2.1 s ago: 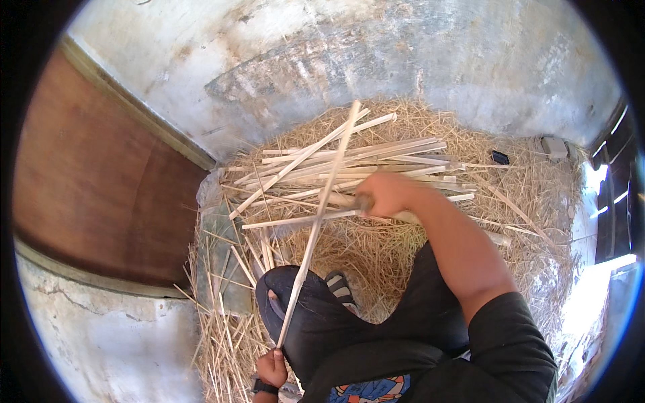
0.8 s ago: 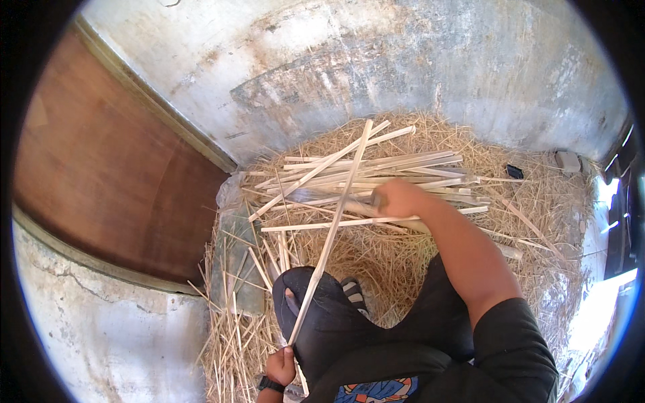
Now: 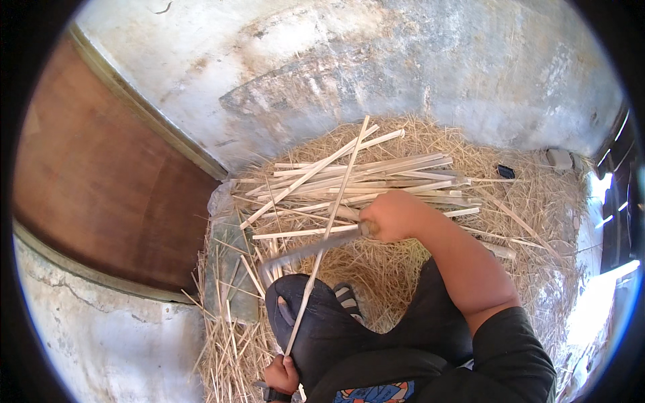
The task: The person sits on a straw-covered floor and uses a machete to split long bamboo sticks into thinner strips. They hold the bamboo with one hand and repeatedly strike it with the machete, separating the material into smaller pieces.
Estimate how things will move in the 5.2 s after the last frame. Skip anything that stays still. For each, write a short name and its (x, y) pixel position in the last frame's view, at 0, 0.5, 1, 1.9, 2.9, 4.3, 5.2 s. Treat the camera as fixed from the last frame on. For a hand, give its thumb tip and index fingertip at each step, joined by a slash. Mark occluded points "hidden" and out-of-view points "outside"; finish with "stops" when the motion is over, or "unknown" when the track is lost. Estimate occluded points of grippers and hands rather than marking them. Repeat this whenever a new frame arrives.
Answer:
steel machete with wooden handle: (329, 244) (341, 235) (326, 271) (349, 178) (433, 112) (470, 133) (371, 138)
right hand: (376, 230)/(375, 220) (387, 227)/(382, 215) (372, 243)/(365, 235) (376, 206)/(376, 196) (414, 155)/(411, 164) (444, 214)/(434, 210) (379, 205)/(375, 188)

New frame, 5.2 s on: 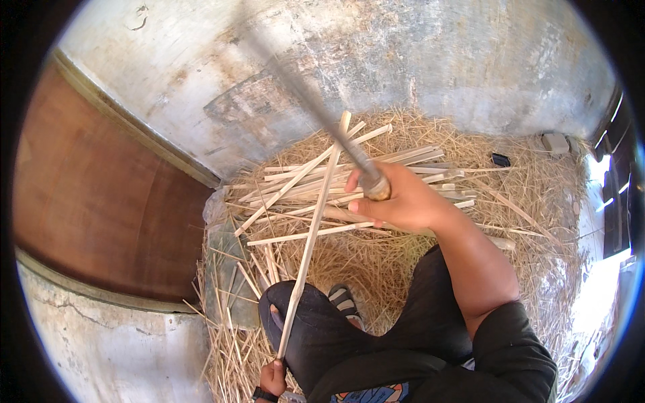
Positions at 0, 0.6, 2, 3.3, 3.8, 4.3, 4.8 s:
steel machete with wooden handle: (343, 141) (313, 206) (310, 278) (328, 207) (321, 230) (322, 241) (324, 250)
long bamboo strip: (311, 237) (312, 238) (316, 237) (319, 244) (317, 243) (321, 243) (326, 244)
left hand: (277, 361)/(284, 375) (278, 359)/(285, 374) (280, 360)/(287, 356) (288, 368)/(296, 367) (289, 368)/(296, 374) stops
right hand: (356, 211)/(351, 193) (355, 222)/(354, 212) (358, 261)/(349, 249) (367, 231)/(363, 215) (364, 243)/(359, 227) (364, 242)/(362, 226) (369, 241)/(360, 226)

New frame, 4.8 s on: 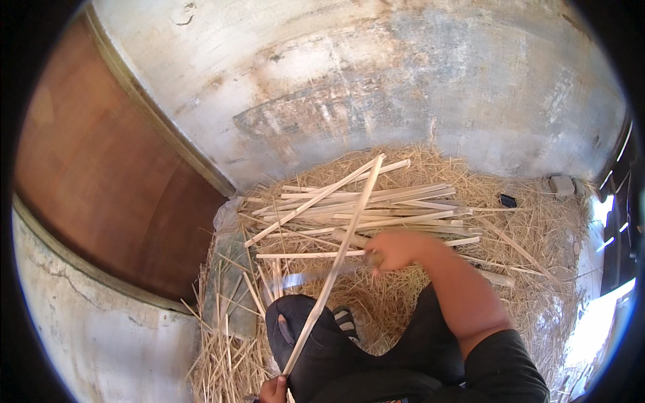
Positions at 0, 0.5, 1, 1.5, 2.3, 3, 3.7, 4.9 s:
steel machete with wooden handle: (338, 269) (332, 272) (342, 246) (342, 238) (343, 225) (343, 263) (364, 194) (337, 259)
long bamboo strip: (337, 265) (334, 264) (336, 263) (330, 263) (329, 259) (324, 263) stops
right hand: (380, 265)/(373, 251) (377, 268)/(372, 253) (379, 253)/(380, 239) (377, 253)/(375, 239) (384, 238)/(382, 228) (391, 255)/(389, 245) (391, 234)/(391, 219) (380, 270)/(378, 258)

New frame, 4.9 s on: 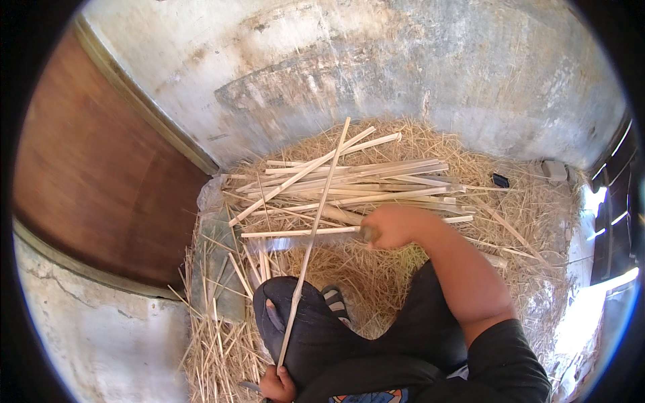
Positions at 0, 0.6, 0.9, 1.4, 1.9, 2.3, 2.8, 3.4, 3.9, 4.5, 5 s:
steel machete with wooden handle: (328, 238) (320, 258) (343, 183) (352, 170) (352, 159) (332, 206) (325, 240) (334, 215) (320, 247) (332, 211) (333, 210)
left hand: (283, 368)/(279, 366) (279, 368)/(276, 375) (275, 363)/(276, 373) (271, 362)/(275, 376) (272, 361)/(277, 376) (272, 363)/(277, 378) (270, 362)/(276, 379) stops
right hand: (374, 249)/(371, 237) (370, 246)/(364, 233) (375, 214)/(372, 204) (376, 204)/(373, 196) (377, 197)/(382, 190) (378, 211)/(371, 205) (374, 226)/(372, 217) (374, 223)/(372, 213) (368, 231)/(367, 220) (373, 218)/(369, 210) (369, 224)/(369, 210)

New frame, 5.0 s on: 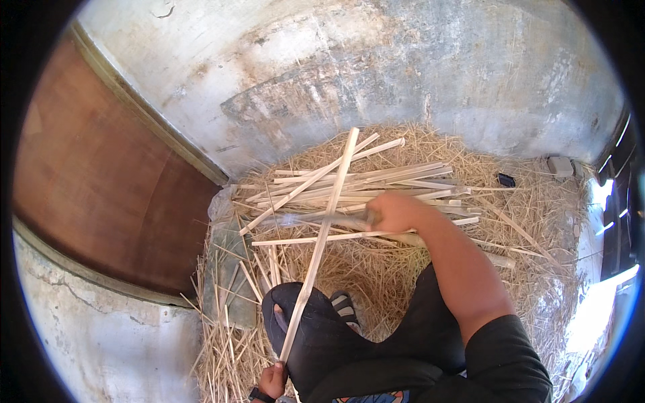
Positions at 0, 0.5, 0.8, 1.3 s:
steel machete with wooden handle: (337, 217) (334, 232) (340, 212) (349, 189)
left hand: (277, 362)/(283, 378) (278, 363)/(285, 378) (279, 364)/(289, 373) (284, 366)/(290, 366)
right hand: (372, 229)/(372, 215) (376, 234)/(377, 221) (377, 229)/(377, 216) (385, 215)/(386, 201)

